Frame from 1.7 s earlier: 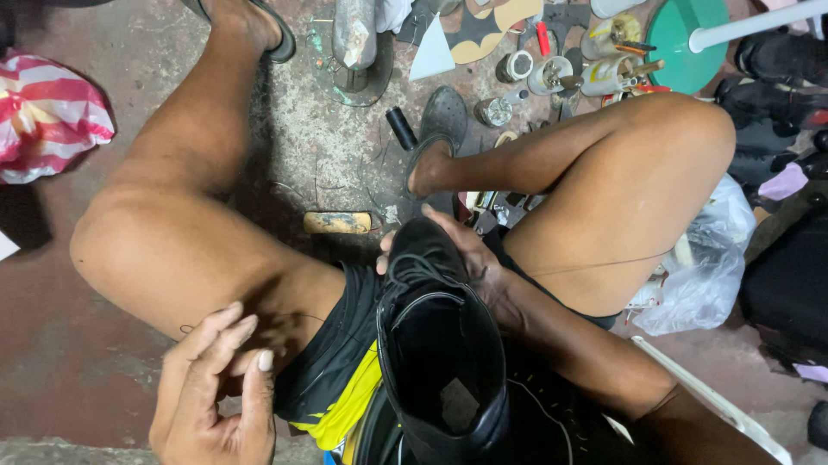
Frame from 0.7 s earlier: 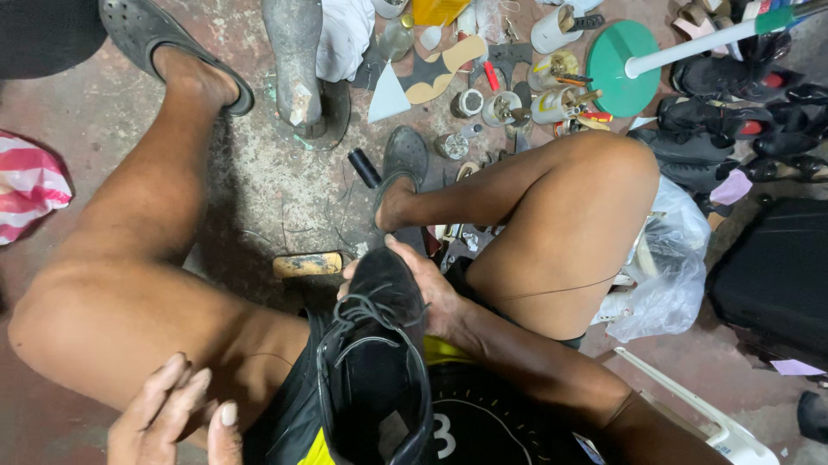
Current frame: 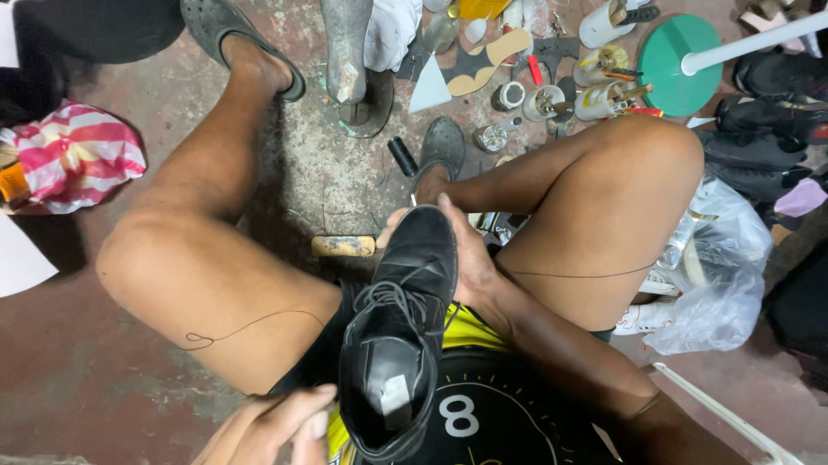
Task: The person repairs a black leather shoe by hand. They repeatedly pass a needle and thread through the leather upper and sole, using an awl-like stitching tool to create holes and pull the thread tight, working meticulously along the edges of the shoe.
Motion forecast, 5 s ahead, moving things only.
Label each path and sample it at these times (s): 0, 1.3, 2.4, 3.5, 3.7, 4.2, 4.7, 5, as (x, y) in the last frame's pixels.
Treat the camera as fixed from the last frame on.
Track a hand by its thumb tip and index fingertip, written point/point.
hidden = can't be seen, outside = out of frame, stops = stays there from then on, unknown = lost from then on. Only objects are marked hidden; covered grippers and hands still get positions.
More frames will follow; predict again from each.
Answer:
black leather lace-up shoe: (399, 325) (388, 315) (396, 307) (404, 296) (409, 287) (421, 309) (448, 299) (444, 282)
wooden-handled stitching awl: (414, 200) hidden hidden hidden hidden (518, 263) (547, 247) (564, 238)
left hand: (314, 414)/(321, 393) (337, 333)/(359, 290) (333, 360)/(387, 285) (365, 288)/(401, 258) (358, 292)/(395, 256) (307, 332)/(406, 276) (376, 329)/(408, 301) (397, 368)/(404, 341)
right hand: (445, 195)/(395, 222) (479, 313)/(471, 267) (467, 281)/(462, 239) (466, 274)/(471, 223) (468, 273)/(472, 222) (468, 319)/(481, 237) (520, 264)/(523, 231) (529, 240)/(530, 213)

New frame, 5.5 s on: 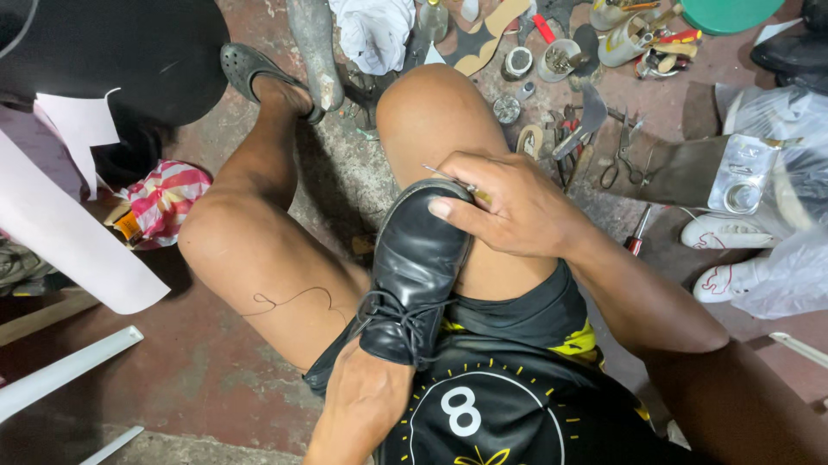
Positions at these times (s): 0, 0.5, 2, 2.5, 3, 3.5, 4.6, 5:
black leather lace-up shoe: (411, 274) (442, 292) (422, 264) (420, 269) (417, 272) (410, 290) (427, 307) (425, 305)
wooden-handled stitching awl: (474, 191) hidden hidden hidden hidden hidden hidden (514, 211)
left hand: (402, 358)/(413, 335) (459, 303)/(464, 282) (466, 246)/(465, 237) (471, 228)/(467, 214) (465, 250)/(462, 236) (461, 263)/(460, 249) (475, 293)/(479, 279) (471, 296)/(475, 282)
right hand: (435, 208)/(433, 185) (444, 207)/(421, 207) (454, 184)/(427, 189) (440, 212)/(409, 183) (431, 236)/(408, 185) (451, 248)/(408, 202) (468, 290)/(464, 227) (519, 232)/(502, 209)

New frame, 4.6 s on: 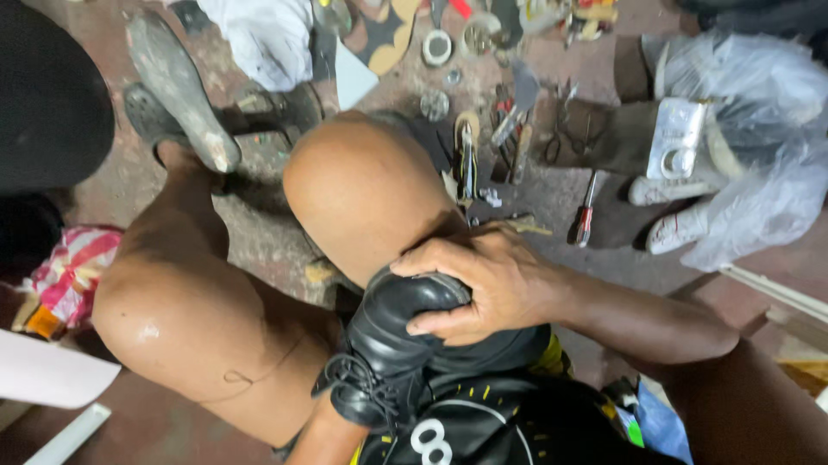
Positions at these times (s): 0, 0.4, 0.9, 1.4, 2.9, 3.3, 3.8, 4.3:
black leather lace-up shoe: (386, 346) (387, 335) (387, 341) (388, 341) (388, 335) (394, 328) (386, 331) (372, 320)
wooden-handled stitching awl: hidden (451, 239) (481, 284) hidden (427, 272) hidden hidden hidden
left hand: (437, 310)/(438, 295) (433, 314)/(434, 299) (437, 316)/(438, 300) (442, 319)/(445, 303) (456, 309)/(460, 291) (456, 314)/(462, 295) (441, 321)/(445, 300) (365, 389)/(368, 365)
right hand: (421, 329)/(403, 265) (461, 261)/(439, 239) (493, 286)/(447, 270) (522, 299)/(438, 263) (456, 276)/(460, 266) (444, 271)/(427, 258) (446, 272)/(430, 264) (444, 261)/(442, 252)

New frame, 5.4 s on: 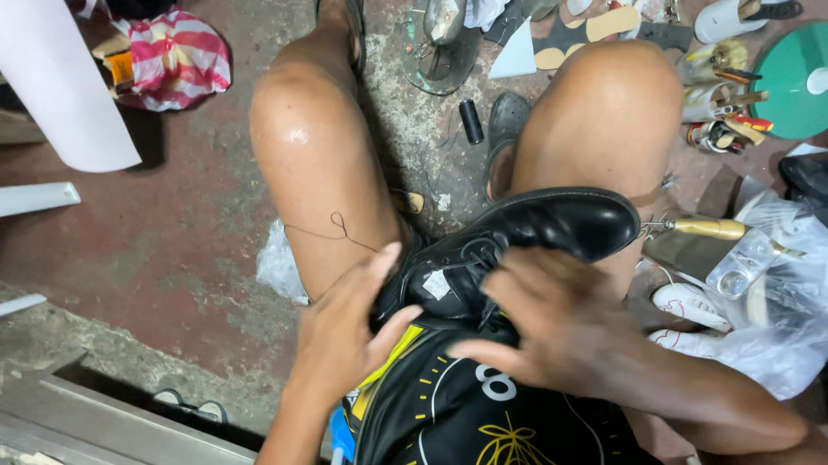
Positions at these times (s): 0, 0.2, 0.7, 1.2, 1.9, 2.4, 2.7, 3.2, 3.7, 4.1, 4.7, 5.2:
black leather lace-up shoe: (511, 243) (515, 228) (504, 234) (531, 212) (520, 219) (466, 227) (499, 218) (471, 216) (469, 217) (466, 218) (465, 219) (455, 220)
wooden-handled stitching awl: (699, 227) (699, 227) (699, 227) (699, 227) (699, 227) (667, 222) (656, 234) (650, 233) (641, 226) (637, 226) (645, 235) (651, 241)
black stitching thread: (344, 232) (344, 232) (344, 232) (339, 282) (574, 226) (558, 240) (575, 246) hidden hidden hidden hidden hidden
left hand: (399, 302)/(378, 245) (350, 296)/(343, 287) (226, 292)/(223, 284) (443, 287)/(430, 278) (458, 286)/(454, 279) (442, 270)/(447, 248) (497, 259)/(513, 216) (467, 252)/(483, 213) (462, 253)/(479, 216) (459, 251)/(476, 217) (437, 254)/(453, 214) (419, 259)/(426, 240)
right hand: (474, 332)/(504, 287) (469, 281)/(490, 274) (502, 260)/(513, 264) (498, 259)/(512, 261) (489, 283)/(512, 280) (663, 265)/(666, 224) (674, 250)/(651, 228) (683, 273)/(663, 244) (678, 269)/(656, 223) (663, 260)/(654, 232) (635, 262)/(646, 227) (621, 254)/(680, 244)

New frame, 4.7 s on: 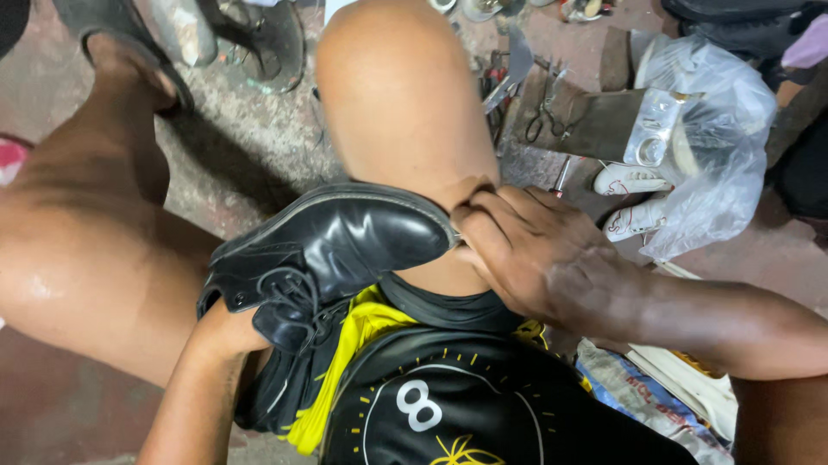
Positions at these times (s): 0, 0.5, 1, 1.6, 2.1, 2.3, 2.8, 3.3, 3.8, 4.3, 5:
black leather lace-up shoe: (329, 256) (328, 254) (322, 249) (316, 263) (313, 262) (314, 258) (287, 268) (277, 273) (284, 288) (301, 272) (306, 271)
wooden-handled stitching awl: (475, 224) (492, 221) (483, 220) hidden hidden hidden hidden (544, 249) (538, 222) stops
black stitching thread: hidden hidden hidden (463, 232) (493, 195) (481, 225) (456, 238) (462, 237) (459, 226) (462, 224) (460, 235)
left hand: (313, 305)/(316, 255) (308, 310)/(306, 288) (300, 306)/(300, 276) (244, 347)/(251, 299) (498, 247)/(488, 227) (482, 243)/(477, 228) (428, 215)/(432, 170) (397, 187)/(406, 160) (426, 239)/(412, 202) (469, 243)/(464, 217) (467, 240)/(465, 222)
right hand: (471, 260)/(465, 222) (471, 244)/(520, 211) (474, 241)/(518, 212) (525, 236)/(558, 217) (508, 243)/(542, 221) (499, 243)/(511, 231) (485, 249)/(486, 235) (489, 256)/(491, 216) (484, 230)/(483, 233) (487, 223)/(481, 227) (494, 220)/(485, 228)

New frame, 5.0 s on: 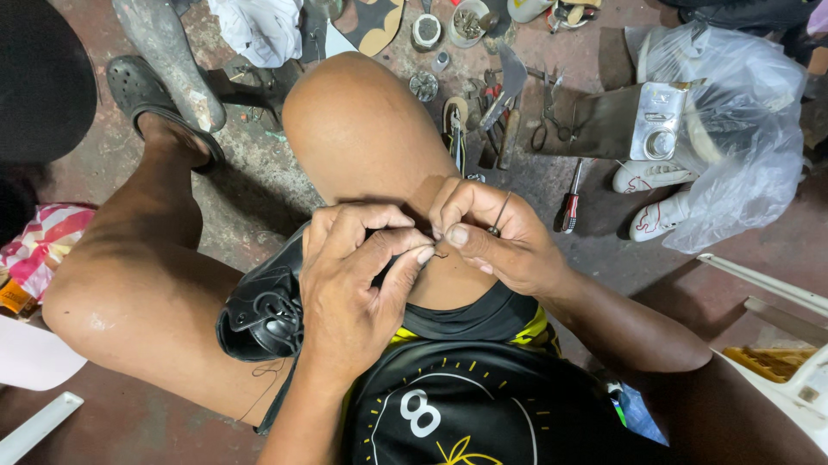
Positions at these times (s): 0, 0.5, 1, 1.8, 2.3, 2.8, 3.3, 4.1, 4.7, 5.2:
black leather lace-up shoe: (278, 300) (278, 296) (280, 296) (279, 296) (281, 295) (279, 298) (279, 295) (303, 274) stops
wooden-handled stitching awl: (494, 229) (498, 238) (507, 230) (501, 242) (501, 241) (505, 240) (505, 243) hidden hidden hidden
black stitching thread: (436, 248) (433, 243) (438, 248) (432, 244) (436, 244) (443, 244) (439, 253) (419, 266) (241, 388) (240, 382)
left hand: (429, 254)/(422, 238) (428, 254)/(420, 238) (422, 255)/(418, 241) (424, 256)/(418, 241) (423, 255)/(420, 243) (423, 256)/(418, 245) (427, 262)/(417, 228) (406, 278)/(400, 256) (447, 269)/(441, 217) (458, 293)/(416, 211)
right hand: (455, 231)/(451, 239) (446, 245)/(450, 224) (455, 242)/(456, 213) (447, 250)/(452, 219) (451, 250)/(454, 211) (452, 253)/(445, 216) (457, 249)/(464, 247) (427, 265)/(434, 246) (521, 228)/(510, 232) (472, 257)/(486, 236)

